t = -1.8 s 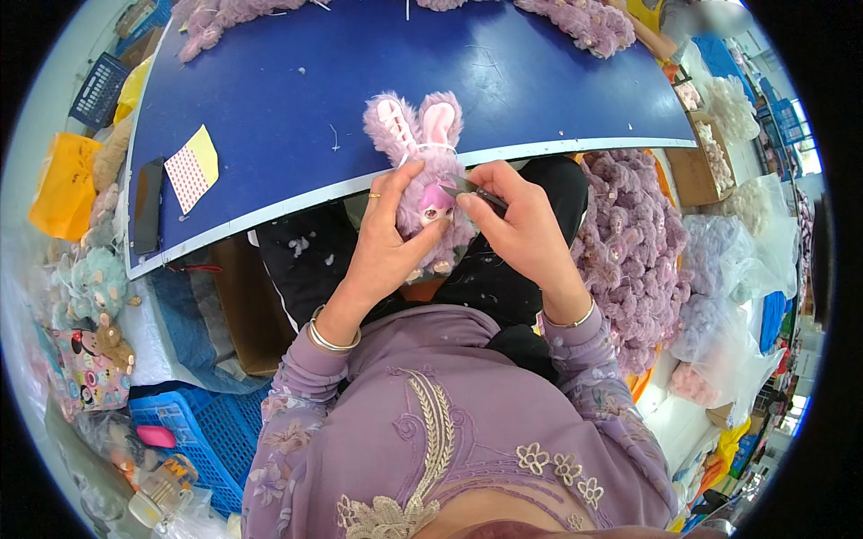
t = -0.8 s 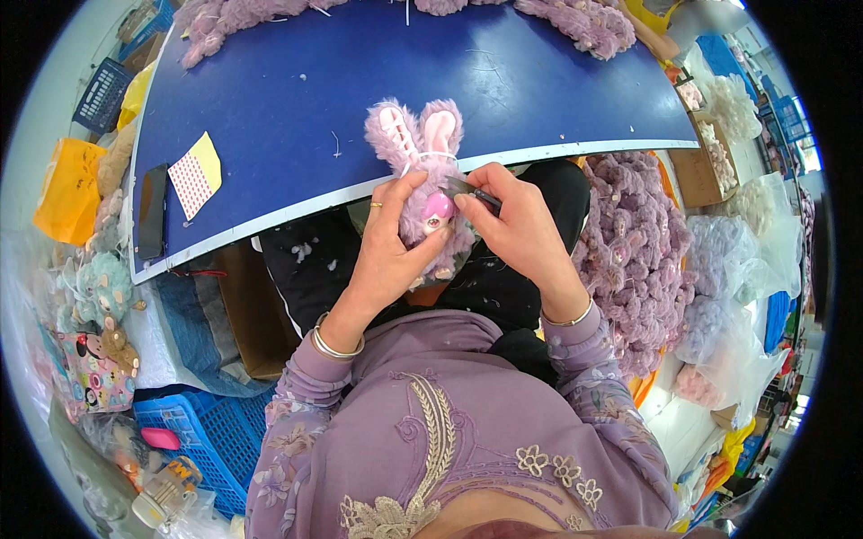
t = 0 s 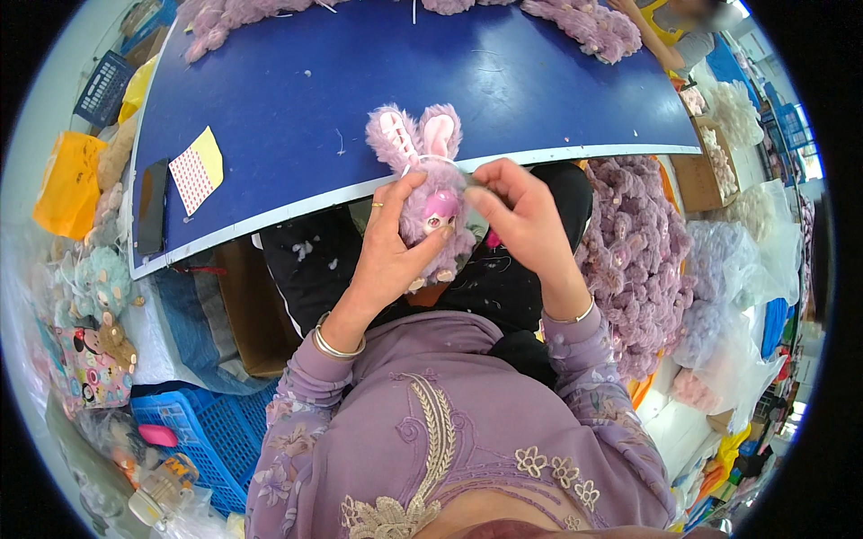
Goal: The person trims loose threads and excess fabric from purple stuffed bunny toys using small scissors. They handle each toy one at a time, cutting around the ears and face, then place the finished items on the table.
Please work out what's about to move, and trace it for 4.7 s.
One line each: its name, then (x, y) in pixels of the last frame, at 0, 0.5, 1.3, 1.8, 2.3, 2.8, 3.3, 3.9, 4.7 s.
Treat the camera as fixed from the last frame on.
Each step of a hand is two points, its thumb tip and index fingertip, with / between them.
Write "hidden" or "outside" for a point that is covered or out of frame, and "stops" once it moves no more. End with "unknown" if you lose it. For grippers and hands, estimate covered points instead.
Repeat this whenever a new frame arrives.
small black thread snips: (488, 193) (482, 193) (472, 200) (471, 201) (470, 198) (470, 199) (478, 185) (474, 202) (475, 204)
right hand: (470, 194)/(473, 188) (467, 197)/(480, 182) (461, 207)/(472, 196) (460, 206)/(470, 196) (453, 202)/(458, 194) (458, 205)/(465, 198) (476, 180)/(469, 181) (461, 209)/(470, 198) (463, 212)/(471, 204)

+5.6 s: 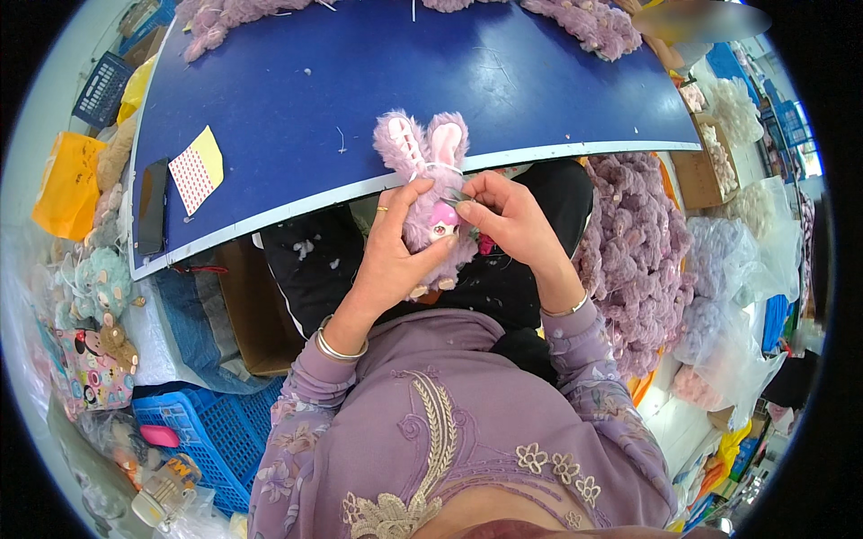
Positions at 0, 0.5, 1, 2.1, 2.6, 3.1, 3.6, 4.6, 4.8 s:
purple plush bunny: (433, 208) (438, 209) (440, 208) (436, 206) (445, 211) stops
small black thread snips: (473, 202) (478, 204) (480, 204) (472, 203) (482, 197) (485, 207) (494, 214) stops
right hand: (461, 209)/(467, 206) (466, 211)/(473, 204) (468, 212)/(475, 203) (462, 213)/(463, 202) (474, 203)/(470, 194) (472, 216)/(474, 201) (484, 201)/(476, 195) (482, 219)/(487, 206) (483, 220)/(488, 207)

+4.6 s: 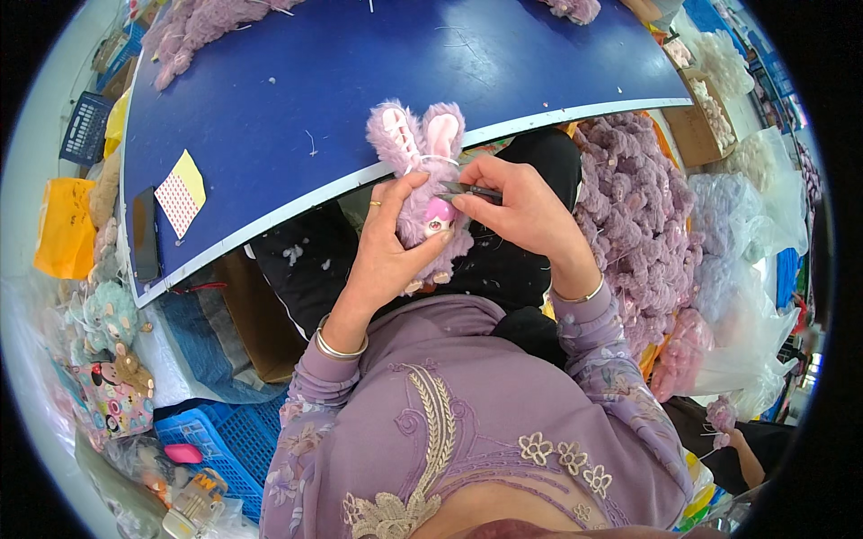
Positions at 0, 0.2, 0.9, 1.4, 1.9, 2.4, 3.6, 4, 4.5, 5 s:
small black thread snips: (472, 193) (473, 193) (459, 186) (465, 191) (455, 190) (470, 178) (459, 185) (459, 186) (452, 190) (453, 196)
left hand: (443, 237)/(423, 178) (443, 239)/(426, 178) (445, 235)/(419, 174) (442, 236)/(418, 176) (446, 240)/(422, 182) (443, 235)/(419, 176) (438, 232)/(413, 170) (438, 233)/(415, 172) (439, 238)/(415, 175) (404, 200)/(409, 183)
right hand: (463, 202)/(468, 188) (464, 203)/(469, 189) (453, 199)/(459, 188) (452, 202)/(463, 188) (443, 202)/(448, 189) (454, 183)/(456, 175) (451, 198)/(460, 183) (453, 198)/(462, 185) (447, 202)/(452, 189) (444, 208)/(453, 194)

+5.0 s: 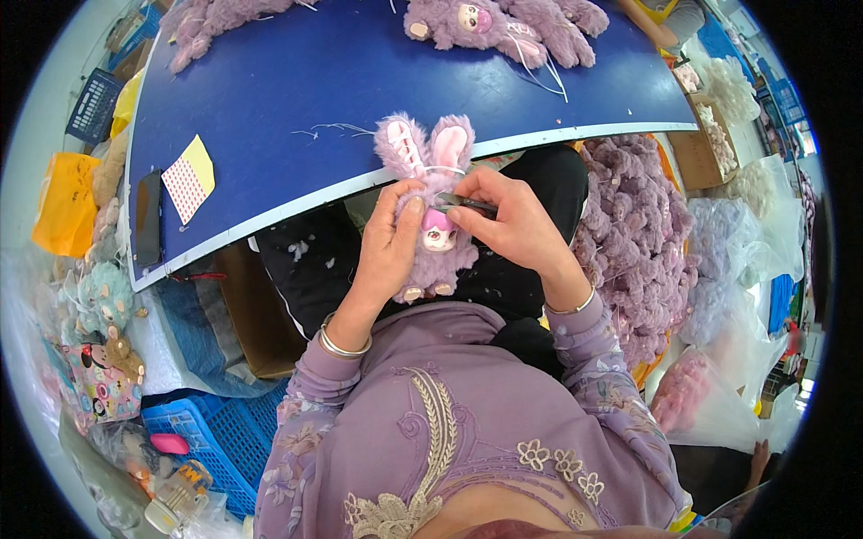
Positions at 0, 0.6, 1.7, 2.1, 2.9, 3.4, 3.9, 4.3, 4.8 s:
purple plush bunny: (434, 216) (473, 274) (477, 252) (477, 252) (478, 258) (467, 269) (465, 255) (451, 250) (440, 234)
small black thread snips: (465, 203) (455, 213) (505, 214) (513, 243) (510, 249) (497, 249) (498, 234) (483, 225) (497, 222)
left hand: (416, 204)/(422, 188) (462, 253)/(463, 242) (475, 240)/(490, 234) (466, 225)/(486, 234) (473, 233)/(488, 232) (450, 249)/(477, 250) (448, 235)/(477, 230) (424, 225)/(460, 217) (415, 209)/(453, 204)
right hand: (456, 214)/(465, 202) (454, 219)/(460, 213) (498, 221)/(499, 218) (506, 253)/(512, 240) (503, 257)/(509, 243) (488, 260)/(485, 248) (489, 244)/(490, 237) (472, 233)/(478, 224) (479, 228)/(487, 217)

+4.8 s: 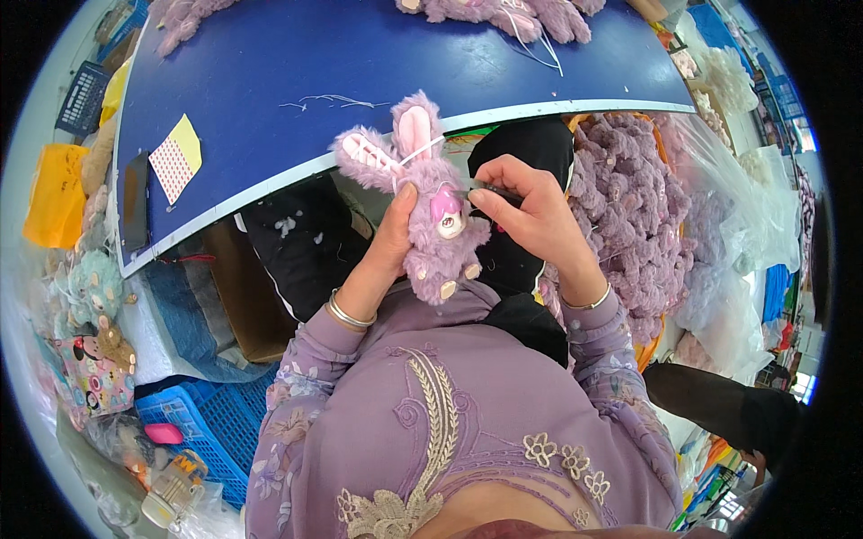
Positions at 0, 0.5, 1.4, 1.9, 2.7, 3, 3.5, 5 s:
purple plush bunny: (433, 205) (430, 208) (431, 200) (450, 215) (450, 231) (452, 232) (450, 227) (572, 122)
small black thread snips: (492, 191) (467, 193) (481, 180) (496, 210) (481, 211) (486, 212) (532, 149) (625, 171)
left hand: (407, 179)/(447, 175) (410, 179)/(447, 177) (416, 176)/(449, 174) (448, 206)/(445, 181) (443, 198)/(471, 193) (448, 201)/(473, 196) (440, 196)/(467, 197) (502, 123)/(511, 117)
right hand: (474, 198)/(482, 187) (457, 201)/(469, 187) (453, 182)/(455, 175) (478, 214)/(485, 219) (487, 224)/(500, 207) (491, 227)/(500, 207) (539, 142)/(519, 166) (592, 170)/(599, 158)

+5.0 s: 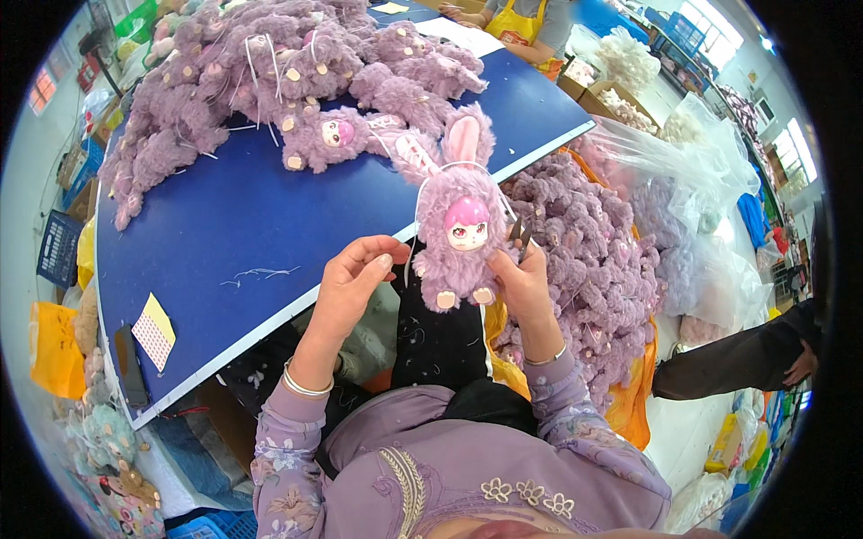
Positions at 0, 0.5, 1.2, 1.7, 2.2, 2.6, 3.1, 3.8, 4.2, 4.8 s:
purple plush bunny: (456, 220) (673, 183) hidden hidden hidden hidden hidden hidden hidden hidden
small black thread snips: (520, 240) (531, 195) (440, 139) (451, 167) (437, 190) (448, 178) (320, 291) (381, 197) (360, 227) (365, 244)
purple plush bunny: (340, 135) (340, 135) (306, 179) (241, 205) (253, 212) (268, 225) (288, 241) (304, 257) (309, 244) (311, 248)
purple plush bunny: (405, 98) (405, 98) (382, 118) (384, 195) (359, 222) (380, 154) (370, 135) stops
left hand: (386, 257)/(396, 245) (320, 164)/(323, 153) (306, 208)/(287, 193) (255, 222)/(223, 203) (277, 231)/(256, 206) (271, 251)/(294, 214) (271, 269)/(315, 223) (276, 275)/(340, 239) (315, 267)/(325, 225) (303, 225)/(313, 213)
right hand: (488, 255)/(492, 240) (546, 175)/(522, 180) (434, 145)/(438, 133) (430, 179)/(430, 165) (424, 207)/(417, 201) (442, 176)/(449, 166) (311, 301)/(292, 272) (352, 210)/(357, 223) (331, 255)/(340, 213) (350, 232)/(347, 223)

